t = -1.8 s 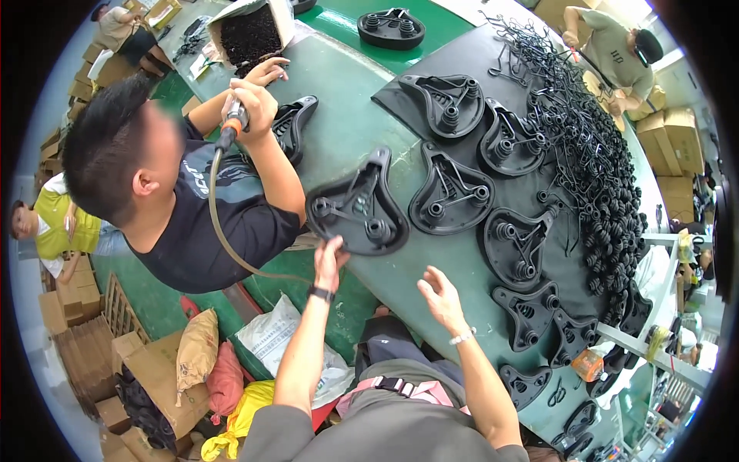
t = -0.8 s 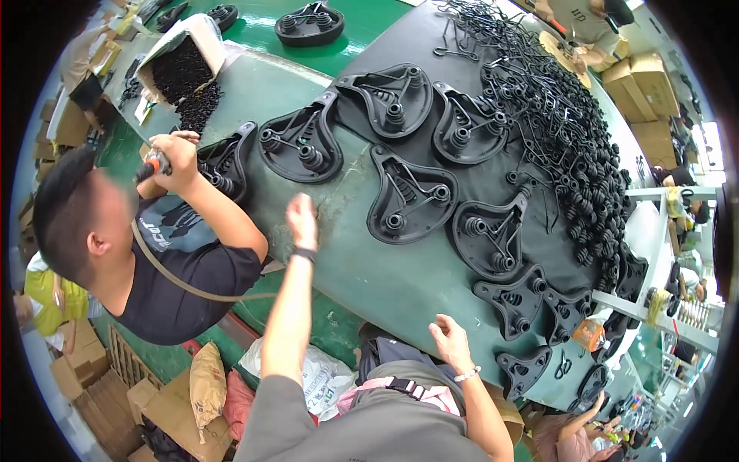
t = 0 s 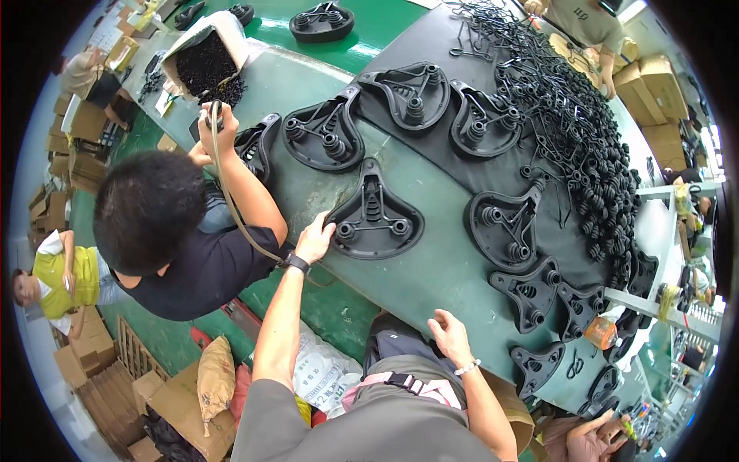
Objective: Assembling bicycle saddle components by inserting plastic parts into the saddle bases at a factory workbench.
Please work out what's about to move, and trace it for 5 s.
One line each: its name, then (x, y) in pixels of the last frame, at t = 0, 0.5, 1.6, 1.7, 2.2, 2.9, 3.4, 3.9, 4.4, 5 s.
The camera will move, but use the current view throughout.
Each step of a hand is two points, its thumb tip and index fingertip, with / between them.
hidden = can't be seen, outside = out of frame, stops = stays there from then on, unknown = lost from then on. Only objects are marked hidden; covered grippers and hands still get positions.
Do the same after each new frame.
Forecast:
black saddle base with rail and springs: (373, 219) (345, 221) (337, 227) (337, 227) (332, 222) (342, 222) stops
black saddle base with rail and springs: (503, 228) (503, 228) (440, 220) (435, 211) (423, 187) stops
black plastic saddle base: (527, 293) (527, 293) (527, 293) (527, 293) (527, 293) (499, 308) (458, 319) (468, 315) (469, 313) (471, 304)
black wire saddle rail: hidden hidden hidden hidden hidden (544, 189) (544, 182) (554, 254) (541, 257) (463, 311)
left hand: (333, 224)/(329, 211) (300, 214)/(294, 202) (373, 272)/(368, 269) (338, 271)/(335, 271) (306, 254)/(311, 252) (472, 312)/(494, 282) (428, 322)/(451, 292) (436, 317)/(459, 289) (427, 314)/(439, 288) (429, 313)/(441, 288)
right hand: (430, 322)/(437, 312) (458, 315)/(464, 306) (462, 221)/(464, 204) (457, 212)/(458, 197) (437, 187)/(441, 172) (524, 282)/(532, 278) (564, 200)/(564, 205) (556, 263)/(552, 264) (543, 265)/(541, 250) (458, 326)/(464, 308)

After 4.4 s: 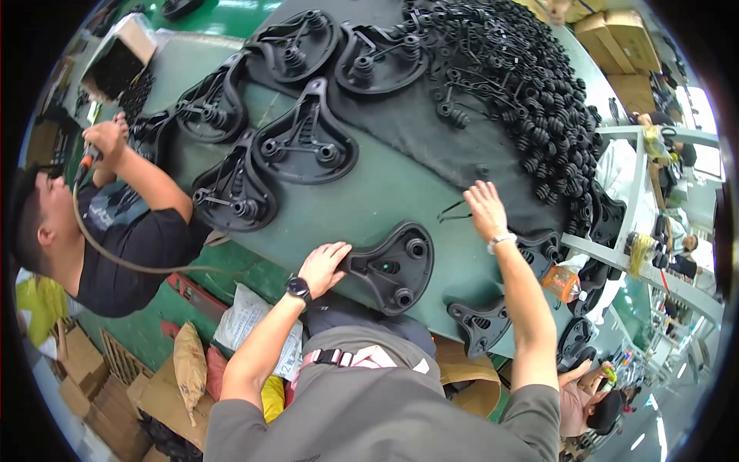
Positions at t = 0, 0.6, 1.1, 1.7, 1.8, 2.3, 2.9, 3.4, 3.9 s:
black wire saddle rail: (468, 199) (375, 269) (385, 269) hidden hidden hidden hidden hidden hidden
left hand: (341, 275)/(348, 246) (343, 274)/(349, 245) (365, 282)/(358, 238) (414, 256)/(413, 237) (413, 256)/(411, 238) (414, 253)/(412, 237) (417, 252)/(419, 222) (405, 267)/(387, 216) (405, 263)/(389, 217)
right hand: (473, 207)/(468, 191) (374, 285)/(376, 266) (394, 297)/(417, 270) (385, 306)/(401, 287) (386, 305)/(399, 288) (385, 302)/(398, 285) (384, 301)/(401, 282) (381, 306)/(416, 279) (390, 299)/(421, 272)

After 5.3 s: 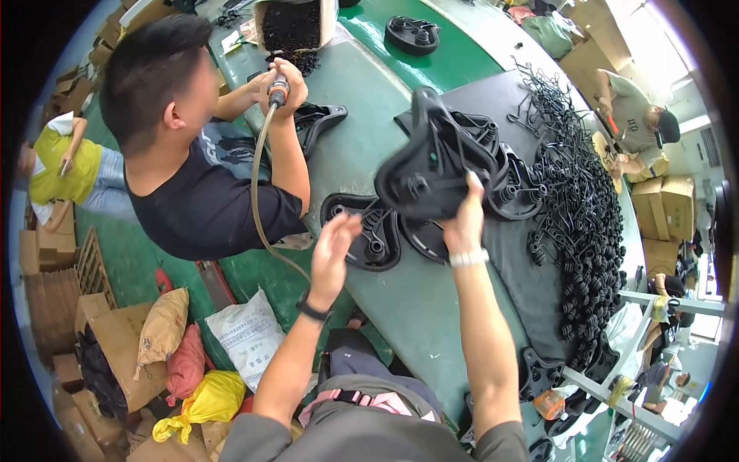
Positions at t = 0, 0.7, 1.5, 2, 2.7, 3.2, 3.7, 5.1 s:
black plastic saddle base: (432, 164) (390, 139) stops
black plastic saddle base: (540, 374) (540, 374) (538, 370) (456, 341) (474, 347) (474, 347) (463, 343) (464, 341)
black wire saddle rail: (436, 159) (387, 132) hidden hidden hidden hidden hidden hidden
black wire saddle rail: hidden hidden (546, 244) (547, 244) (542, 316) (480, 383) (466, 338) hidden
left hand: (345, 231)/(349, 215) (331, 324)/(332, 315) (474, 316)/(472, 302) (532, 249)/(539, 233) (520, 312)/(514, 322) (443, 363)/(439, 355) (428, 322)/(448, 305) (485, 347)/(489, 331)
right hand: (471, 175)/(458, 174) (396, 133)/(404, 168) (518, 361)/(524, 350) (432, 317)/(437, 310) (541, 359)/(529, 326) (479, 371)/(476, 373) (450, 339)/(462, 332) (449, 367)/(454, 364)

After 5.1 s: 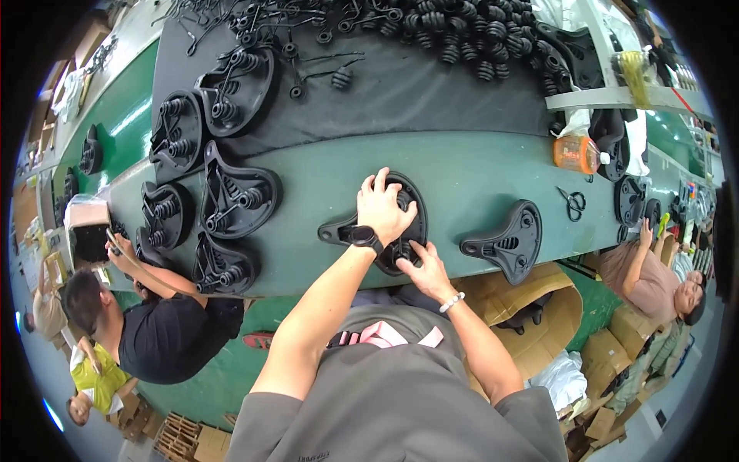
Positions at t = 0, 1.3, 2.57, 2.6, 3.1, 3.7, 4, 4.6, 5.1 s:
black plastic saddle base: (385, 224) (321, 265) (299, 276) stops
black coil spring: (342, 79) (342, 79) (342, 79) (342, 79) (345, 117) (409, 235) (435, 257) (441, 257) (447, 258)
black coil spring: hidden hidden (452, 60) (452, 60) (432, 112) (461, 198) (451, 204) (449, 210) (447, 214)
black coil spring: hidden hidden hidden hidden hidden hidden (474, 105) (474, 105) (463, 164)
left hand: (410, 205)/(398, 187) (336, 271)/(332, 225) (357, 130)/(337, 101) (363, 114)/(345, 85) (351, 128)/(334, 113) (417, 250)/(404, 222) (440, 266)/(430, 245) (444, 270)/(450, 251) (324, 114)/(304, 96)
right hand: (398, 262)/(413, 241) (320, 300)/(370, 271) (443, 97)/(445, 74) (448, 85)/(450, 58) (437, 114)/(434, 107) (452, 205)/(465, 187) (442, 217)/(442, 196) (441, 220)/(438, 198) (464, 195)/(474, 179)

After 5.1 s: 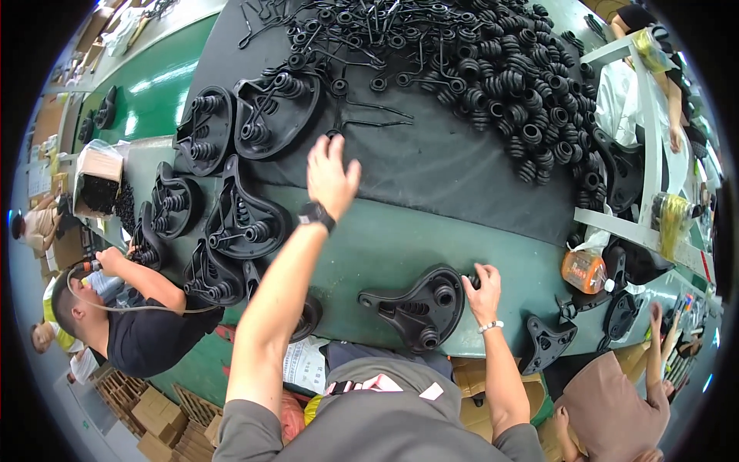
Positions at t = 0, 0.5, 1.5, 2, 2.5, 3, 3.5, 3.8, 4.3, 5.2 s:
black wire saddle rail: (363, 113) (401, 161) (409, 305) hidden hidden hidden hidden hidden hidden hidden
black coil spring: (445, 295) (445, 295) (449, 289) (445, 287) (441, 289) (443, 287) (443, 290) (441, 287) (439, 286) (430, 291)
black coil spring: (473, 281) (523, 271) (503, 259) stops
left hand: (355, 164)/(340, 138) (378, 182)/(372, 182) (381, 312)/(389, 281) (451, 304)/(446, 273) (451, 298)/(442, 279) (453, 296)/(443, 277) (453, 298)/(440, 279) (451, 296)/(441, 277) (445, 299)/(437, 277) (438, 301)/(430, 258)
right hand: (466, 279)/(482, 266) (523, 273)/(538, 269) (403, 312)/(403, 299) (420, 341)/(443, 324) (418, 342)/(432, 326) (418, 337)/(438, 323) (421, 340)/(434, 327) (421, 336)/(438, 320) (412, 333)/(434, 322) (409, 330)/(448, 319)

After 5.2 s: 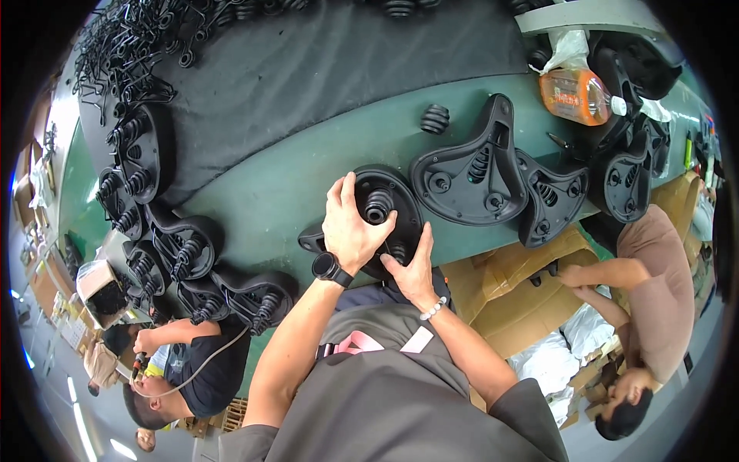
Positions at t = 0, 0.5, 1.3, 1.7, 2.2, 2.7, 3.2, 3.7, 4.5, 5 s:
black plastic saddle base: (373, 223) (372, 223) (368, 224) (289, 272) (200, 278) (141, 270) (149, 259) (145, 270) stops
black plastic saddle base: (473, 171) (473, 171) (473, 171) (473, 171) (473, 171) (473, 171) hidden hidden (442, 144) (420, 149)
black plastic saddle base: hidden hidden hidden hidden hidden hidden (467, 171) (467, 171) (330, 232) (350, 242)
black wire saddle rail: hidden hidden (364, 224) (289, 268) (204, 273) (134, 260) (144, 255) (140, 276) stops
black coil spring: (395, 252) (391, 254) (386, 257) (319, 304) (250, 301) hidden hidden hidden hidden hidden
black coil spring: (379, 206) (384, 203) (395, 198) (323, 249) (213, 249) (130, 242) hidden hidden hidden hidden
left hand: (389, 214)/(347, 173) (400, 209)/(353, 168) (365, 229)/(356, 220) (288, 286)/(271, 265) (218, 320)/(208, 292) (213, 348)/(212, 336) (229, 353)/(232, 340) (311, 257)/(283, 218) (319, 271)/(310, 264) (337, 262)/(325, 255)
right hand: (380, 258)/(427, 223) (386, 253)/(431, 217) (382, 239)/(412, 210) (311, 286)/(356, 215) (223, 275)/(231, 227) (131, 270)/(153, 225) (144, 260)/(164, 228) (443, 222)/(456, 218) (474, 178)/(477, 166) (448, 142)/(457, 124)

